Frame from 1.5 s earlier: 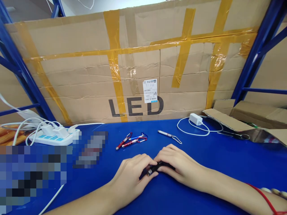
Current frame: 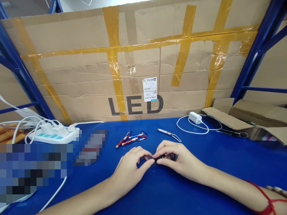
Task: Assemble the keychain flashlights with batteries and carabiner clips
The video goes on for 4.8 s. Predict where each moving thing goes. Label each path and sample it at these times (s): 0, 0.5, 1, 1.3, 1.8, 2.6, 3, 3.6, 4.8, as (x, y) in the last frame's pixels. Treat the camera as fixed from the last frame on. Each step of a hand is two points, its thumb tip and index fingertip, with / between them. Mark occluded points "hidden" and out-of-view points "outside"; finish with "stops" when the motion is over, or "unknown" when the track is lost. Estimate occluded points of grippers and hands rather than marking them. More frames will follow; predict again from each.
left hand: (152, 159)/(153, 160) (153, 158)/(153, 162) (137, 138)/(141, 142) (138, 138)/(141, 143) (138, 139)/(142, 144) (139, 139)/(143, 145) stops

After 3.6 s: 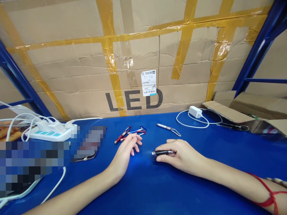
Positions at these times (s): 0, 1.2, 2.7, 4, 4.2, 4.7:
black keychain flashlight: (162, 153) (162, 150) (163, 152) (160, 134) (159, 128) (162, 126)
left hand: (137, 135)/(142, 140) (137, 136)/(142, 142) (138, 137)/(143, 143) (138, 141)/(141, 142) (133, 142)/(139, 137) (135, 144)/(141, 141)
right hand: (155, 158)/(153, 157) (156, 153)/(151, 152) (155, 155)/(154, 155) (166, 142)/(159, 140) (166, 138)/(163, 133) (164, 144)/(165, 132)

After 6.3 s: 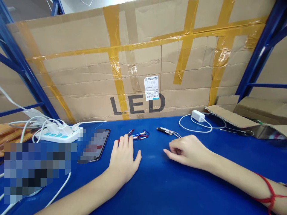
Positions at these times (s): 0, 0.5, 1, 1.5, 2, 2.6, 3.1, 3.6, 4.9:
red keychain flashlight: (134, 138) (134, 137) (154, 155) (158, 154) (160, 152) (165, 150) (164, 152) (162, 155) (146, 146)
red carabiner clip with end cap: (143, 137) (145, 137) (168, 149) (170, 155) (173, 154) hidden hidden hidden (167, 155)
left hand: (138, 148)/(134, 137) (138, 147)/(134, 136) (150, 156)/(156, 153) (154, 157)/(157, 155) (153, 155)/(157, 154) (141, 141)/(146, 144) (144, 143)/(148, 145) (155, 153)/(155, 162) (150, 148)/(150, 143)
right hand: (165, 149)/(177, 158) (169, 134)/(172, 143) (162, 154)/(157, 143) (160, 157)/(155, 157) (158, 153)/(154, 155) (159, 153)/(157, 152) (159, 155)/(161, 158) (157, 161)/(157, 160) (163, 158)/(153, 148)

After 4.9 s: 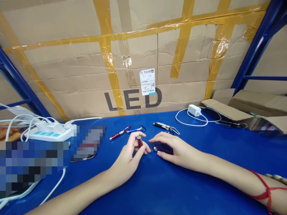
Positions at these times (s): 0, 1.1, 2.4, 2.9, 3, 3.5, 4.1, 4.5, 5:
red keychain flashlight: (140, 142) (137, 150) (140, 153) (138, 152) (137, 151) (137, 151) (138, 145) stops
red carabiner clip with end cap: (163, 150) (150, 147) (151, 153) (149, 146) (149, 146) (148, 147) (151, 147) stops
small stack of button batteries: hidden hidden hidden hidden hidden (157, 172) (156, 172) (158, 172) (154, 155)
left hand: (146, 144)/(146, 138) (150, 150)/(144, 151) (149, 151)/(145, 159) (149, 150)/(142, 155) (148, 150)/(143, 153) (151, 154)/(143, 152) (143, 141)/(143, 150) (144, 142)/(146, 151) (144, 144)/(147, 146)
right hand: (159, 153)/(149, 143) (157, 153)/(154, 153) (153, 158)/(151, 160) (155, 150)/(151, 152) (156, 148)/(151, 150) (154, 150)/(148, 148) (154, 170)/(149, 165) (159, 184)/(153, 173) (156, 155)/(154, 156)

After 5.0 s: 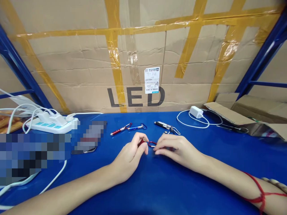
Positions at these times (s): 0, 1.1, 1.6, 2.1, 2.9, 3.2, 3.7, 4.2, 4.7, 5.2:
red keychain flashlight: (142, 142) (152, 158) (149, 149) (150, 155) (152, 160) (150, 156) (150, 154) (153, 155) (151, 152) (150, 155)
small stack of button batteries: (155, 153) (158, 158) (156, 149) (158, 154) (159, 160) (157, 156) (157, 154) (159, 154) (154, 151) (152, 154)
left hand: (146, 141)/(149, 143) (151, 158)/(158, 159) (151, 150)/(159, 149) (152, 156)/(157, 159) (153, 162)/(155, 168) (150, 157)/(152, 163) (153, 155)/(157, 155) (154, 159)/(157, 153) (151, 157)/(155, 149) (149, 160)/(153, 152)
right hand: (157, 152)/(154, 153) (155, 162)/(159, 163) (153, 152)/(160, 155) (163, 151)/(162, 157) (160, 158)/(164, 165) (155, 156)/(162, 161) (155, 154)/(161, 157) (155, 156)/(164, 158) (150, 147)/(161, 155) (143, 152)/(158, 157)

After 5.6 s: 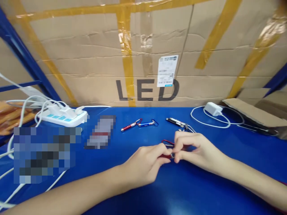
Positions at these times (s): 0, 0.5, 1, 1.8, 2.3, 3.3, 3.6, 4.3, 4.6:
red keychain flashlight: (166, 156) (167, 156) (166, 149) (164, 147) (166, 153) (163, 154) (163, 154) (161, 148) (165, 155)
small stack of button batteries: (173, 156) (173, 152) (172, 148) (171, 147) (171, 154) (169, 154) (169, 153) (167, 146) hidden
left hand: (166, 156)/(170, 163) (167, 156)/(170, 163) (167, 151)/(179, 146) (163, 149)/(172, 149) (164, 155)/(172, 159) (165, 156)/(167, 159) (164, 154)/(167, 158) (164, 149)/(171, 146) (168, 158)/(179, 152)
right hand: (169, 156)/(176, 162) (168, 157)/(183, 161) (170, 152)/(180, 155) (180, 148)/(172, 150) (174, 152)/(175, 161) (165, 159)/(181, 160) (165, 158)/(180, 159) (166, 150)/(176, 155) (167, 159)/(181, 158)

